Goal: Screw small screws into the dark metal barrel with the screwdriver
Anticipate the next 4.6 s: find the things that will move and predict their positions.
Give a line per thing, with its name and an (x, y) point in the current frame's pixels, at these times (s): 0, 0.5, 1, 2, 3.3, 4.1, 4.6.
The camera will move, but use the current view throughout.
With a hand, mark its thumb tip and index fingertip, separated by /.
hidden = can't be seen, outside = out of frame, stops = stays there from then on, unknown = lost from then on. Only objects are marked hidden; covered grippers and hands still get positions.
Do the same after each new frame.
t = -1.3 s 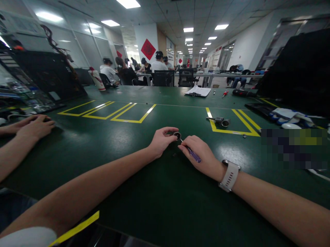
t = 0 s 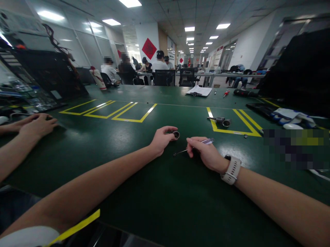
right hand: (187, 139)/(190, 152) (183, 143)/(191, 158) (187, 141)/(188, 150) (183, 145)/(182, 150) (184, 144)/(191, 158) (186, 142)/(185, 149) (183, 145)/(183, 150)

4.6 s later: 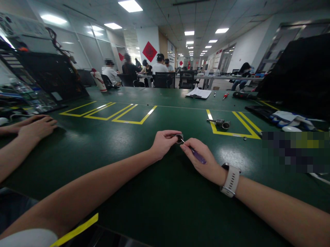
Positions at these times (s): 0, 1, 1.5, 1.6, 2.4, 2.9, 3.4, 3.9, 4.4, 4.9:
dark metal barrel: (178, 139) (173, 135) (169, 130) (171, 133) (173, 141) (173, 143) stops
purple-handled screwdriver: (194, 152) (198, 147) (198, 144) (197, 142) (195, 149) (195, 145) (193, 151) (196, 145) stops
left hand: (180, 139)/(183, 133) (175, 136)/(176, 129) (172, 136)/(171, 128) (176, 138)/(174, 130) (177, 143)/(176, 143) (176, 145)/(176, 146) stops
right hand: (183, 148)/(182, 152) (186, 141)/(186, 149) (187, 140)/(186, 144) (188, 141)/(184, 142) (186, 147)/(185, 148) (189, 142)/(188, 146) (185, 149)/(184, 154) (192, 141)/(191, 145) stops

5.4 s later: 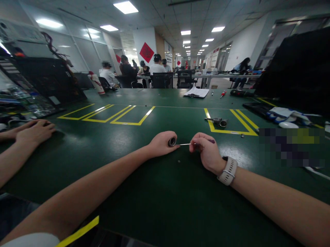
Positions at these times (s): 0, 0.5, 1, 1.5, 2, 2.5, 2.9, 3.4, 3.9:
right hand: (193, 140)/(193, 144) (187, 143)/(186, 148) (185, 147)/(185, 153) (187, 142)/(187, 146) (192, 141)/(192, 145) (193, 142)/(194, 146) (195, 142)/(195, 148) (194, 142)/(195, 148) (193, 138)/(194, 143)

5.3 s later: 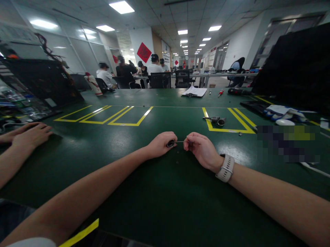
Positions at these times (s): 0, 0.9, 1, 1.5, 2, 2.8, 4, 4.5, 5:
dark metal barrel: (170, 143) (170, 143) (170, 144) (173, 148) (172, 144) (166, 135) (172, 142) (174, 149) (174, 151)
purple-handled screwdriver: (193, 142) (196, 144) (196, 144) (200, 141) (199, 143) (194, 141) (195, 171) stops
left hand: (176, 145)/(174, 145) (177, 145)/(174, 144) (178, 147)/(175, 145) (180, 153)/(177, 150) (178, 149)/(178, 146) (175, 140)/(169, 137) (171, 145)/(174, 136) (176, 154)/(179, 144) (176, 157)/(181, 145)
right hand: (187, 138)/(189, 141) (191, 135)/(195, 144) (190, 135)/(194, 144) (196, 132)/(200, 141) (192, 134)/(198, 143) (188, 133)/(187, 142) (181, 171)/(183, 174) (183, 167)/(178, 166) (184, 168)/(180, 168)

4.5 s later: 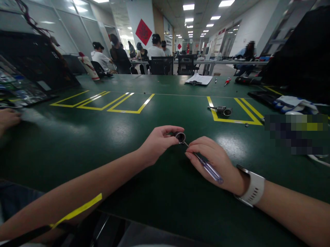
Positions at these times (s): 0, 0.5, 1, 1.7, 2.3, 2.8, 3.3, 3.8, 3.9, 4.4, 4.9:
dark metal barrel: (179, 137) (179, 139) (180, 141) (180, 138) (175, 130) (174, 130) (176, 132) (180, 136) (180, 137) (178, 139) (177, 140)
purple-handled screwdriver: (203, 161) (205, 162) (210, 147) (212, 147) (203, 149) (201, 146) (204, 163) (202, 164) (201, 163) (200, 168) (199, 168)
left hand: (182, 142)/(185, 131) (181, 145)/(187, 133) (181, 148)/(191, 141) (182, 144)/(186, 133) (178, 136)/(179, 124) (177, 135)/(178, 123) (179, 137)/(180, 125) (183, 141)/(184, 129) (183, 141)/(185, 130) (182, 140)/(183, 132) (183, 140)/(183, 132)
right hand: (190, 156)/(185, 154) (191, 157)/(186, 157) (193, 143)/(195, 154) (195, 140)/(199, 154) (194, 146)/(187, 150) (195, 142)/(190, 150) (197, 159)/(192, 165) (196, 163)/(187, 160) (195, 163)/(186, 160) (193, 166)/(184, 166) (192, 166)/(185, 166)

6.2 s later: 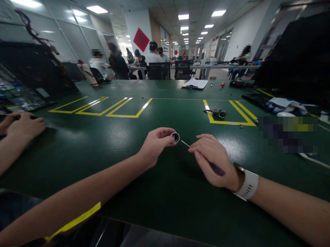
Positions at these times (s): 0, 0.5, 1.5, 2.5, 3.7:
dark metal barrel: (175, 138) (175, 138) (178, 138) (179, 145) (175, 144)
purple-handled screwdriver: (203, 158) (209, 142) (205, 153) (200, 165) (209, 159)
left hand: (177, 139)/(176, 133) (177, 138)/(176, 132) (179, 140)/(179, 132) (183, 146)/(182, 140) (179, 143)/(179, 137)
right hand: (196, 156)/(188, 157) (205, 135)/(197, 143) (197, 148)/(197, 161) (193, 162)/(184, 161) (200, 154)/(191, 158)

